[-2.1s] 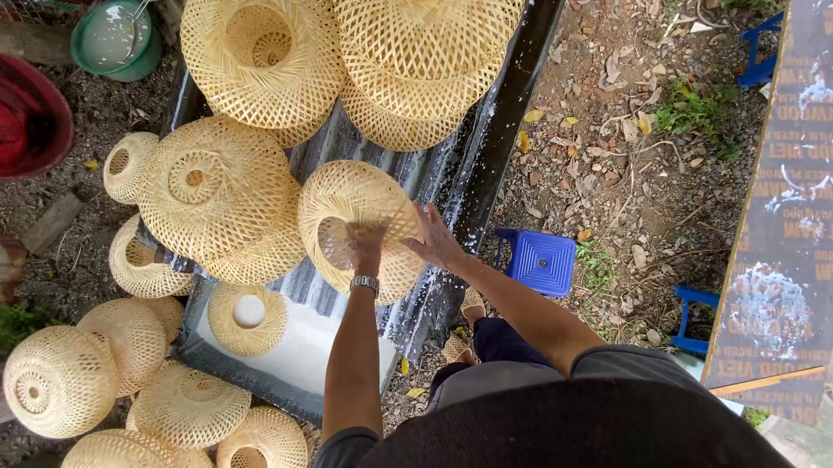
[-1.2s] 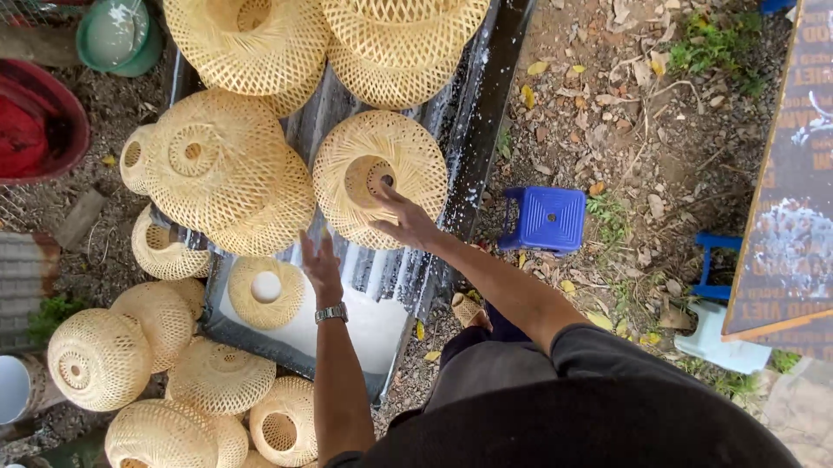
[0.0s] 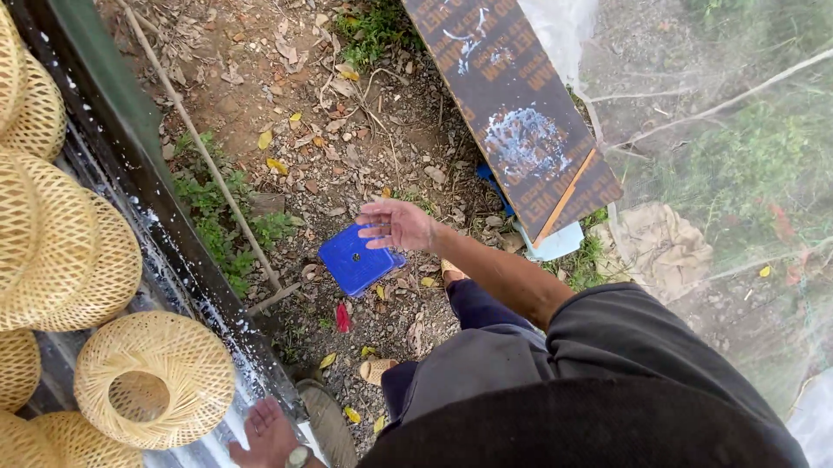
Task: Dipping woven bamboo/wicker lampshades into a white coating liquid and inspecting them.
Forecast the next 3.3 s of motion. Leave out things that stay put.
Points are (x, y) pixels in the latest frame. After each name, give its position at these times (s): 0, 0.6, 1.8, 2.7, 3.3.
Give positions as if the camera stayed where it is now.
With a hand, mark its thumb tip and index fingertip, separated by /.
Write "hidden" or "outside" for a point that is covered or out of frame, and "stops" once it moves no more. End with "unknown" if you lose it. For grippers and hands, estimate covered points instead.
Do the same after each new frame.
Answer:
left hand: (224, 443)/(246, 414) (237, 335)/(257, 314) (63, 221)/(77, 229) outside outside
right hand: (374, 203)/(361, 210) (488, 51)/(467, 67) outside outside outside

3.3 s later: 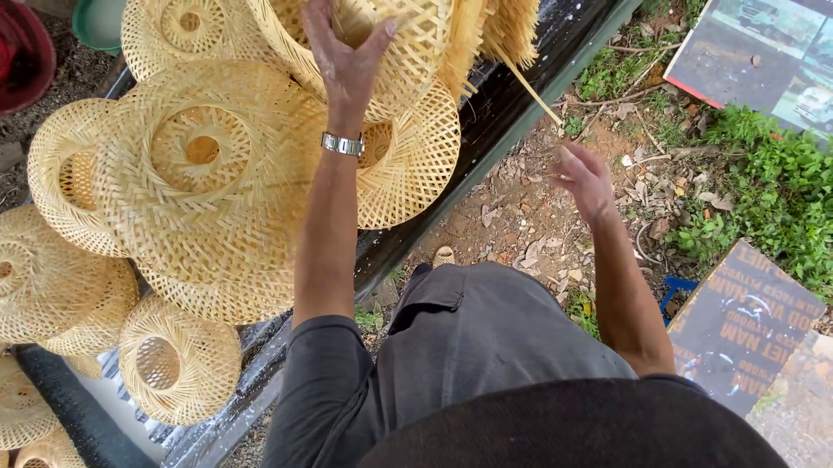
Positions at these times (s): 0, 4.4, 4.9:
large woven bamboo lampshade: (358, 36) (424, 30) (425, 46)
left hand: (391, 27)/outside outside/(486, 1) outside/(487, 21)
right hand: (564, 151)/(562, 143) (523, 54)/(529, 15) (495, 69)/(517, 13)

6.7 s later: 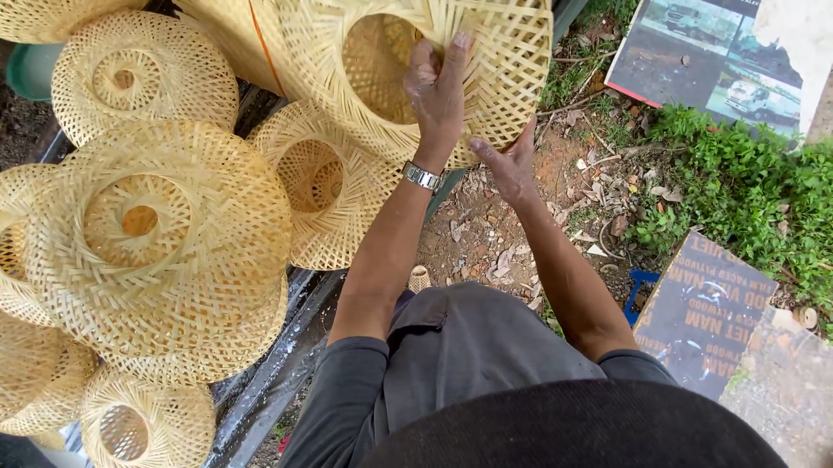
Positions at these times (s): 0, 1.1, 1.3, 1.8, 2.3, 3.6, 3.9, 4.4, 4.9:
large woven bamboo lampshade: (410, 65) (436, 62) (420, 70) (426, 75) (453, 77) (439, 93) (444, 92) (436, 97) (442, 85)
left hand: (457, 44)/(454, 62) (491, 54)/(486, 40) (489, 81)/(490, 77) (495, 71)/(480, 69) (496, 79)/(494, 91) (492, 92)/(483, 106) (506, 95)/(488, 99) (485, 71)/(480, 90) (486, 71)/(486, 87)
right hand: (472, 144)/(517, 100) (506, 153)/(536, 102) (513, 125)/(611, 46) (509, 129)/(574, 84) (517, 139)/(573, 98) (567, 89)/(582, 58) (537, 101)/(582, 50) (499, 113)/(532, 52) (512, 86)/(510, 30)

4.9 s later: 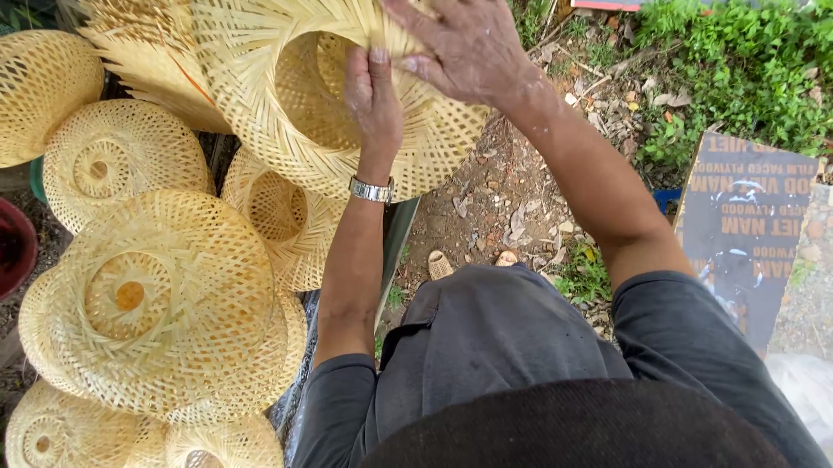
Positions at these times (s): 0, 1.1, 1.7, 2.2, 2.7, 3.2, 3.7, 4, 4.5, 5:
large woven bamboo lampshade: (341, 85) (351, 63) (362, 83) (355, 97) (355, 99) (347, 89) (354, 83) (363, 68) (375, 69) (351, 73)
left hand: (380, 55)/(392, 69) (406, 47)/(414, 24) (381, 53)/(390, 80) (396, 51)/(409, 65) (388, 60)/(395, 84) (393, 49)/(403, 49) (394, 42)/(401, 67) (436, 58)/(418, 18) (430, 55)/(429, 40) (392, 25)/(407, 41)
right hand: (400, 65)/(388, 6) (444, 97)/(430, 25) (463, 52)/outside (420, 106)/(419, 40) (421, 125)/(411, 48) (431, 124)/(411, 45) (453, 78)/(440, 22) (485, 45)/outside (479, 89)/(513, 32) (421, 134)/(416, 56)

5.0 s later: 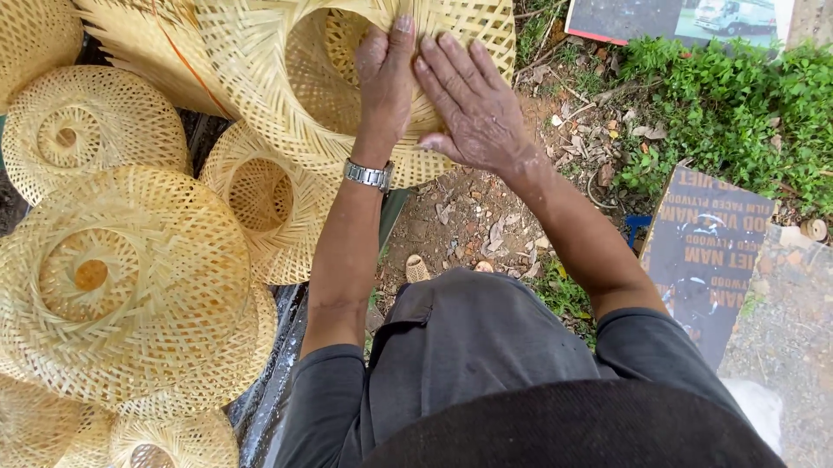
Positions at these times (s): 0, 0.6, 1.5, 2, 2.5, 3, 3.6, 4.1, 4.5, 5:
large woven bamboo lampshade: (354, 68) (358, 77) (372, 104) (380, 111) (378, 92) (390, 88) (404, 100) (413, 128) (408, 155) (394, 208)
left hand: (400, 24)/(413, 43) (426, 71)/(431, 70) (399, 43)/(419, 46) (401, 41)/(412, 53) (418, 35)/(428, 22) (414, 44)/(435, 42) (377, 37)/(404, 23) (430, 67)/(441, 57) (413, 92)/(442, 67) (405, 143)/(422, 124)
right hand: (419, 136)/(421, 58) (435, 102)/outside (413, 135)/(419, 37) unknown

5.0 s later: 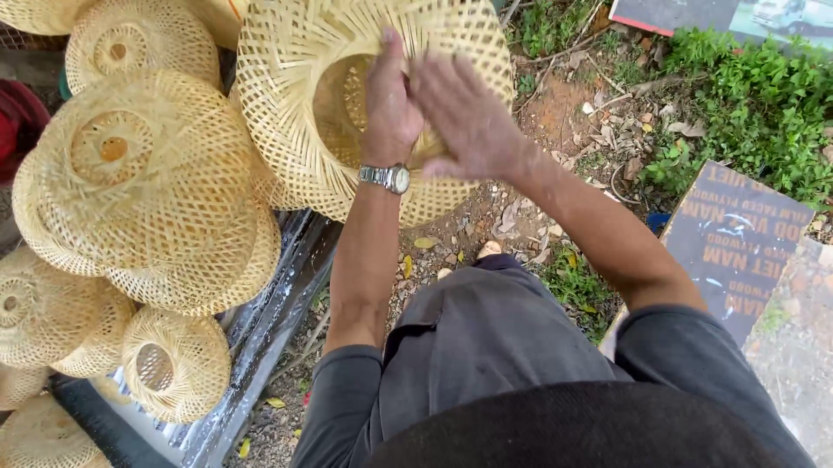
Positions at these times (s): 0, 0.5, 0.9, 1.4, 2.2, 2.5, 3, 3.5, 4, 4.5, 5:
large woven bamboo lampshade: (374, 101) (401, 91) (423, 83) (426, 77) (439, 90) (437, 82) (408, 95) (406, 54) (428, 58) (386, 105) (356, 131)
left hand: (389, 35)/(412, 26) (423, 12)/(435, 13) (429, 18)/(449, 18) (457, 8)/(456, 8) (530, 89)/(509, 96) (522, 107)/(506, 99) (422, 79)/(429, 82) (386, 97)/(395, 75) (356, 154)/(314, 114) (307, 198)/(298, 172) (281, 218)/(266, 185)

